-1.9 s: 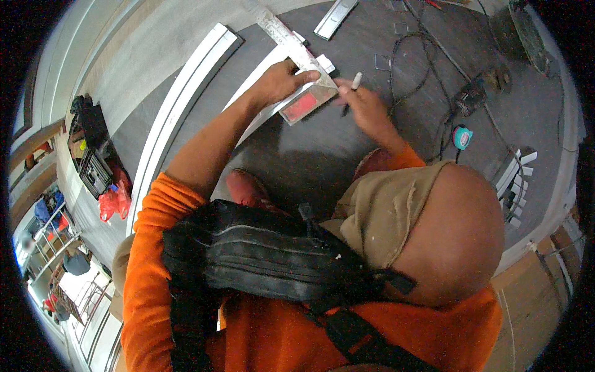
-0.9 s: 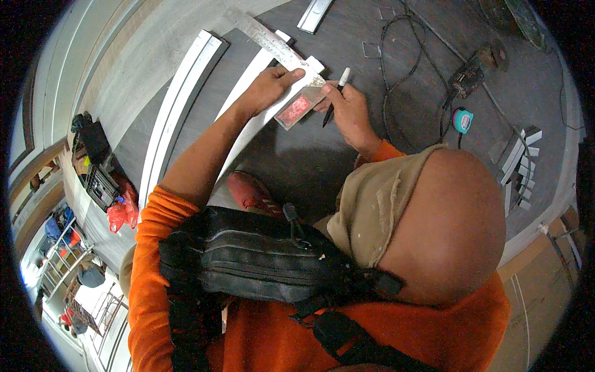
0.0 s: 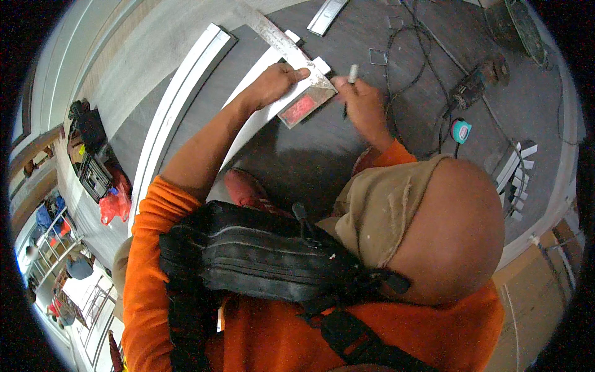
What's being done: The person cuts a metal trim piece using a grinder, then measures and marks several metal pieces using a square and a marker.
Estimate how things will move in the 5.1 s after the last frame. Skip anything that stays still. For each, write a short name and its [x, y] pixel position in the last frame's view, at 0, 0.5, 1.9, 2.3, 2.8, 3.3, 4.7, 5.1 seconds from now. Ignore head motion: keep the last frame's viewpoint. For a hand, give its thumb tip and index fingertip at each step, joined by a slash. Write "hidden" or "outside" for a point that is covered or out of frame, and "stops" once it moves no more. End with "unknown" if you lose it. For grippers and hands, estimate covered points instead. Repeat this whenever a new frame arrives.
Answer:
steel try square with red label: [297, 59] [298, 55] [371, 47] [356, 50] [326, 52] [301, 56] stops
black marker with white cap: [350, 91] [341, 64] [401, 86] [387, 87] [366, 86] [339, 91] [367, 62] [354, 70]
long silver metal bar: [256, 125] [254, 123] [229, 100] stops
long silver metal bar: [168, 119] [168, 119] [156, 140] [157, 131] [250, 118] [258, 116] stops
left hand: [312, 69]/[296, 87] [313, 70]/[296, 84] [236, 46]/[228, 41] [217, 68]/[204, 55] [306, 71]/[287, 42] [309, 61]/[307, 71] [317, 67]/[299, 79] [319, 68]/[300, 81]
right hand: [343, 80]/[341, 85] [333, 65]/[331, 57] [395, 76]/[389, 74] [387, 77]/[379, 75] [358, 76]/[353, 76] [331, 81]/[326, 83] [367, 59]/[359, 55] [349, 68]/[344, 61]

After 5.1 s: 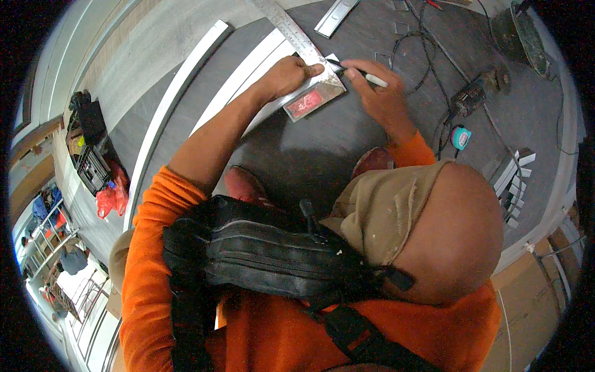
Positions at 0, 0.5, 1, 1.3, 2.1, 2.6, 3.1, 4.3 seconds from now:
black marker with white cap: [358, 73] [343, 106] [349, 107] [346, 106] [376, 96] [361, 66] [366, 80] [350, 103]
long silver metal bar: [263, 113] [263, 116] [254, 123] [260, 126] [261, 123] [259, 124] [260, 122] [262, 128]
left hand: [322, 69]/[303, 82] [325, 79]/[310, 72] [307, 96]/[307, 73] [321, 79]/[315, 81] [316, 66]/[301, 85] [319, 65]/[303, 87] [321, 67]/[301, 88] [318, 74]/[311, 83]
right hand: [353, 70]/[348, 63] [340, 92]/[333, 94] [341, 95]/[333, 96] [338, 92]/[329, 95] [368, 82]/[360, 84] [354, 66]/[349, 57] [359, 77]/[353, 70] [341, 90]/[334, 92]

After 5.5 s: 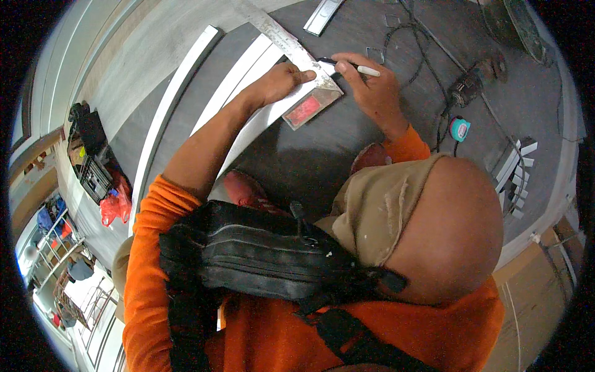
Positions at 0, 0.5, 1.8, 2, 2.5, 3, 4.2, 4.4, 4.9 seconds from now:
steel try square with red label: [305, 61] [303, 61] [355, 44] [372, 41] [311, 54] [307, 50] [311, 48] [309, 48] [315, 58]
black marker with white cap: [350, 66] [375, 85] [380, 89] [391, 86] [344, 92] [337, 87] [357, 61] [368, 73] [344, 92]
long silver metal bar: [256, 127] [254, 128] [209, 87] stops
long silver metal bar: [159, 118] [159, 118] [168, 95] [165, 101] [254, 99] [274, 99] [271, 97] [270, 99] [265, 103]
left hand: [317, 74]/[294, 90] [313, 74]/[301, 87] [200, 68]/[188, 56] [215, 57]/[202, 41] [309, 63]/[297, 51] [319, 55]/[308, 66] [325, 59]/[300, 74] [322, 58]/[300, 73] [315, 68]/[305, 63]
right hand: [344, 64]/[340, 60] [366, 77]/[362, 82] [376, 77]/[371, 69] [387, 74]/[379, 68] [336, 80]/[323, 78] [332, 76]/[319, 79] [350, 59]/[344, 52] [361, 69]/[354, 66] [337, 82]/[328, 82]

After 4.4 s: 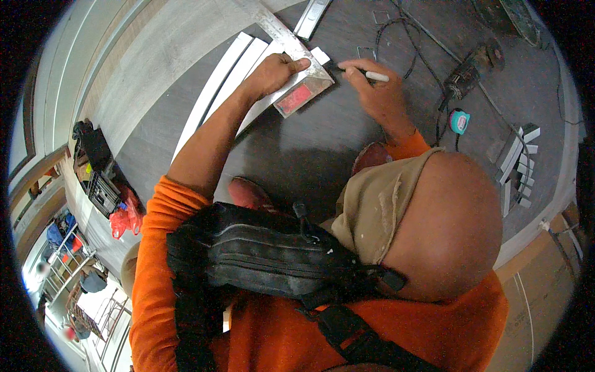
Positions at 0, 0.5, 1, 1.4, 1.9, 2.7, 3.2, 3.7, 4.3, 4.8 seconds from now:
steel try square with red label: [298, 53] [306, 62] [299, 65] [302, 57] [299, 57] [298, 51] [298, 51] [303, 59] [301, 64] [300, 57]
black marker with white cap: [359, 73] [338, 94] [341, 97] [336, 96] [337, 96] [351, 61] [366, 72] [338, 95] stops
long silver metal bar: [256, 113] [250, 115] [242, 117] [253, 116] [252, 116] [255, 113] [255, 113] [247, 117] [243, 118] [248, 119]
left hand: [312, 62]/[293, 78] [306, 73]/[297, 68] [300, 80]/[296, 65] [308, 61]/[299, 71] [306, 62]/[297, 71] [308, 61]/[293, 77] [307, 61]/[292, 77] [301, 67]/[303, 70] [295, 86]/[293, 61] [306, 62]/[297, 71]
right hand: [351, 69]/[344, 67] [330, 84]/[321, 85] [335, 86]/[327, 84] [328, 83]/[317, 85] [330, 82]/[318, 84] [347, 59]/[341, 53] [357, 66]/[355, 67] [327, 86]/[322, 84] [329, 88]/[323, 85] [325, 82]/[315, 85]

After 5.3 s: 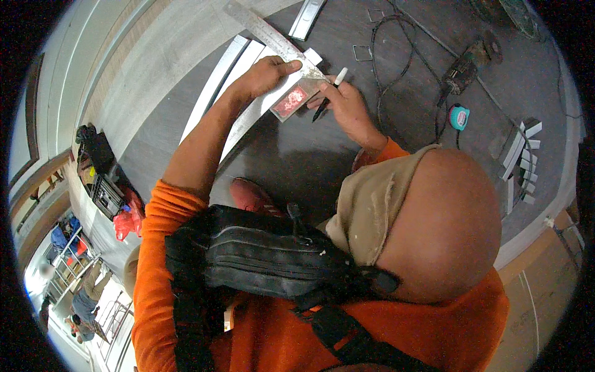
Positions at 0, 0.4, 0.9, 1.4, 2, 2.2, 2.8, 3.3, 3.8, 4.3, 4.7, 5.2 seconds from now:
steel try square with red label: [294, 57] [286, 56] [287, 56] [333, 66] [357, 63] [348, 66] [238, 129] stops
black marker with white cap: [330, 95] [347, 60] [356, 70] [368, 89] [367, 106] [363, 107] [351, 85] stops
long silver metal bar: hidden hidden hidden hidden hidden hidden [184, 208] [187, 229] [180, 229] [178, 233] [185, 238] [76, 295]
long silver metal bar: [231, 80] [231, 80] [231, 80] [231, 80] [231, 80] [231, 80] [151, 215] [165, 243] [160, 241] [161, 240] [169, 243] [70, 291]
long silver metal bar: [203, 103] [203, 103] [203, 103] [203, 103] [203, 103] [203, 103] [203, 103] [150, 246] [138, 256] [138, 276] stops
long silver metal bar: [247, 120] [230, 123] [229, 122] [213, 131] [182, 85] [164, 107] [131, 273] stops
left hand: [304, 62]/[289, 76] [303, 64]/[287, 76] [306, 65]/[288, 75] [308, 83]/[289, 60] [226, 32]/[216, 25] [212, 53]/[209, 44] [196, 201]/[208, 196] [193, 195]/[207, 183] [203, 207]/[172, 185] [208, 203]/[188, 190] [206, 198]/[189, 186] [85, 272]/[75, 286]
right hand: [322, 82]/[313, 87] [344, 56]/[337, 53] [348, 64]/[345, 66] [357, 79]/[355, 77] [365, 91]/[355, 92] [357, 98]/[352, 105] [269, 58]/[245, 45] [225, 142]/[185, 124] [230, 128]/[190, 110] [239, 133]/[218, 135] [245, 135]/[217, 126] unknown

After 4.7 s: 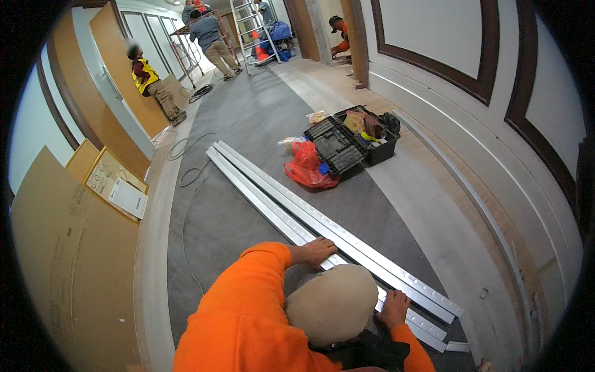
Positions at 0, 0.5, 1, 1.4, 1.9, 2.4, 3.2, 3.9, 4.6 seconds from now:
long silver metal bar: [290, 237] [317, 107] [223, 51] [425, 85] [262, 212] [280, 226] [308, 240] stops
long silver metal bar: [297, 229] [320, 94] [244, 45] [440, 77] [270, 204] [286, 220] [315, 232] stops
long silver metal bar: [309, 220] [309, 220] [309, 220] [309, 220] [309, 220] [309, 220] [373, 256] [280, 75] [274, 85]
long silver metal bar: [315, 214] [315, 214] [315, 214] [315, 214] [315, 214] [315, 214] [380, 249] [318, 88] [302, 85]
left hand: [321, 264]/[335, 249] [313, 120]/[306, 93] unknown
right hand: [381, 313]/[392, 294] [479, 232]/[511, 223] [301, 176]/[328, 88] [443, 187]/[457, 114] [415, 320]/[427, 292] [393, 328]/[407, 306] [361, 300]/[370, 288] [390, 155]/[408, 84] [314, 149]/[331, 96]

